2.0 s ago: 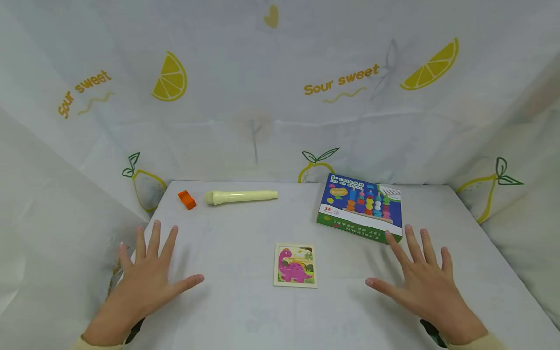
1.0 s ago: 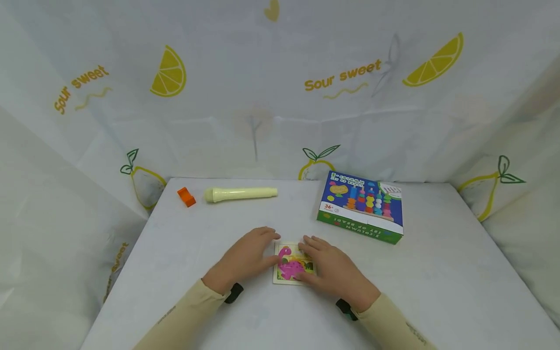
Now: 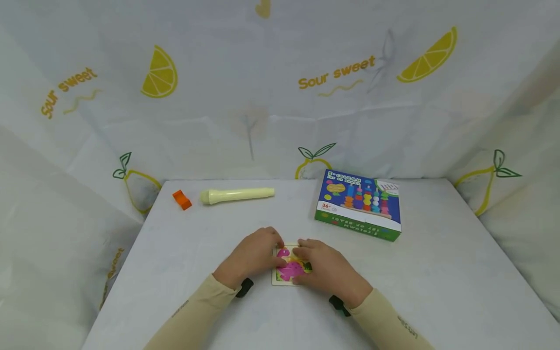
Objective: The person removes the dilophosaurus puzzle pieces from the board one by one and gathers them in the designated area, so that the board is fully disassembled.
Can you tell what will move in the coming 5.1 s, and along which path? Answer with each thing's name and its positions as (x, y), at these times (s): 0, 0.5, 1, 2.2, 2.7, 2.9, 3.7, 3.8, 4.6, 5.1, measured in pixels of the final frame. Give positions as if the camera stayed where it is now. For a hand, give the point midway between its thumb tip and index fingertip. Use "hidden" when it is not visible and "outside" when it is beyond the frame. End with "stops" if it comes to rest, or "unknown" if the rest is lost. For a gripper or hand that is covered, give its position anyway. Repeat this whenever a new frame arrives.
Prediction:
puzzle piece with pink dinosaur head: (283, 252) (283, 252) (283, 252) (282, 253) (230, 242) (216, 239) stops
left hand: (290, 259) (291, 256) (291, 256) (287, 247) (237, 237) (222, 235) (222, 234) (222, 235) (271, 239) (300, 253)

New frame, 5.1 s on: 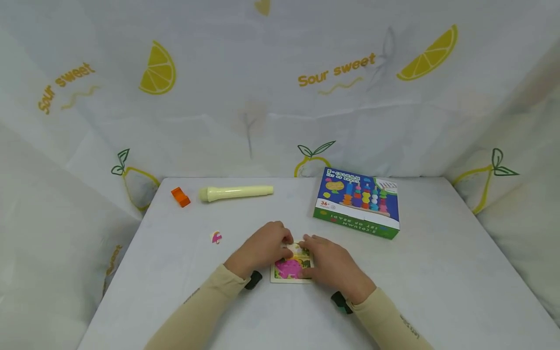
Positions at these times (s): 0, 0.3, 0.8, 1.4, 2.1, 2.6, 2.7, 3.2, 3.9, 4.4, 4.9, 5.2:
pale cream puzzle piece: (294, 249) (294, 249) (294, 249) (294, 248) (293, 247) (296, 247) (295, 245) (249, 232) (233, 229) stops
left hand: (299, 251) (298, 252) (299, 252) (299, 252) (300, 249) (301, 246) (300, 244) (255, 230) (237, 228) (237, 228) (290, 242) (309, 249)

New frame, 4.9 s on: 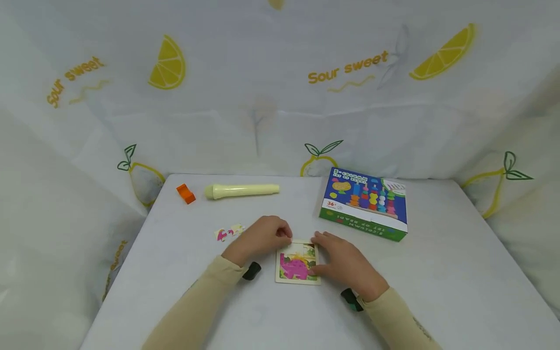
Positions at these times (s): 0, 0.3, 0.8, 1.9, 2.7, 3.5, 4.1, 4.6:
cream puzzle piece with dark leaves: (309, 249) (309, 249) (309, 249) (309, 247) (302, 244) (255, 226) stops
left hand: (295, 242) (315, 250) (315, 252) (317, 251) (309, 240) (261, 222) (261, 220) (289, 254)

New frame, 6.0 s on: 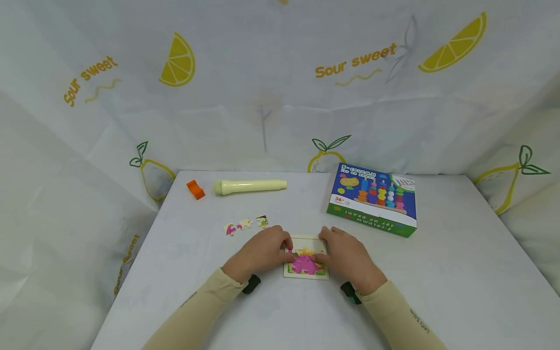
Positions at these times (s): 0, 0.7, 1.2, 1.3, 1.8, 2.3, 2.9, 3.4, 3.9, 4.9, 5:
pink and green puzzle piece: (293, 256) (294, 255) (293, 255) (294, 254) (267, 245) (237, 246) stops
left hand: (299, 257) (300, 256) (300, 253) (300, 253) (271, 243) (240, 243) (238, 240) (299, 245) (312, 255) stops

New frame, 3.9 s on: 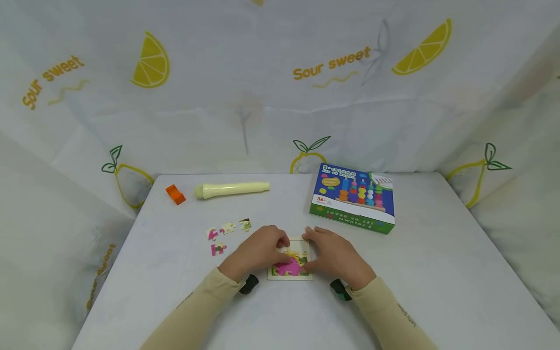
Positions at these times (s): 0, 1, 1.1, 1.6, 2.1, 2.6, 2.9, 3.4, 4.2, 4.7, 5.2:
pink and yellow puzzle piece: (291, 261) (292, 260) (292, 259) (290, 257) (288, 255) (240, 244) (229, 245) stops
left hand: (296, 256) (297, 257) (297, 257) (296, 251) (295, 247) (245, 236) (233, 237) (238, 236) (306, 258) stops

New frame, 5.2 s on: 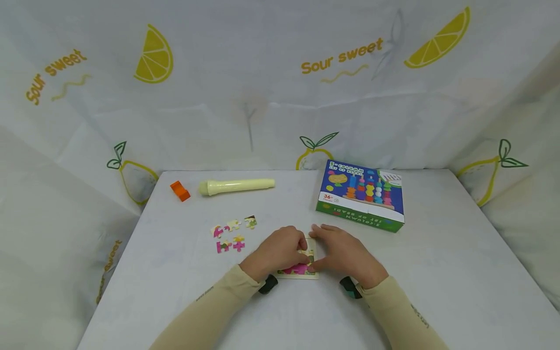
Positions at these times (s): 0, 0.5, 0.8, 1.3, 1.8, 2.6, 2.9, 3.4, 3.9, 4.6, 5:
yellow and green puzzle piece: (309, 256) (309, 256) (308, 257) (308, 257) (287, 240) (254, 235) stops
left hand: (313, 259) (313, 257) (314, 254) (315, 253) (292, 237) (260, 233) (259, 231) (274, 242) (290, 262) (291, 268) (292, 268)

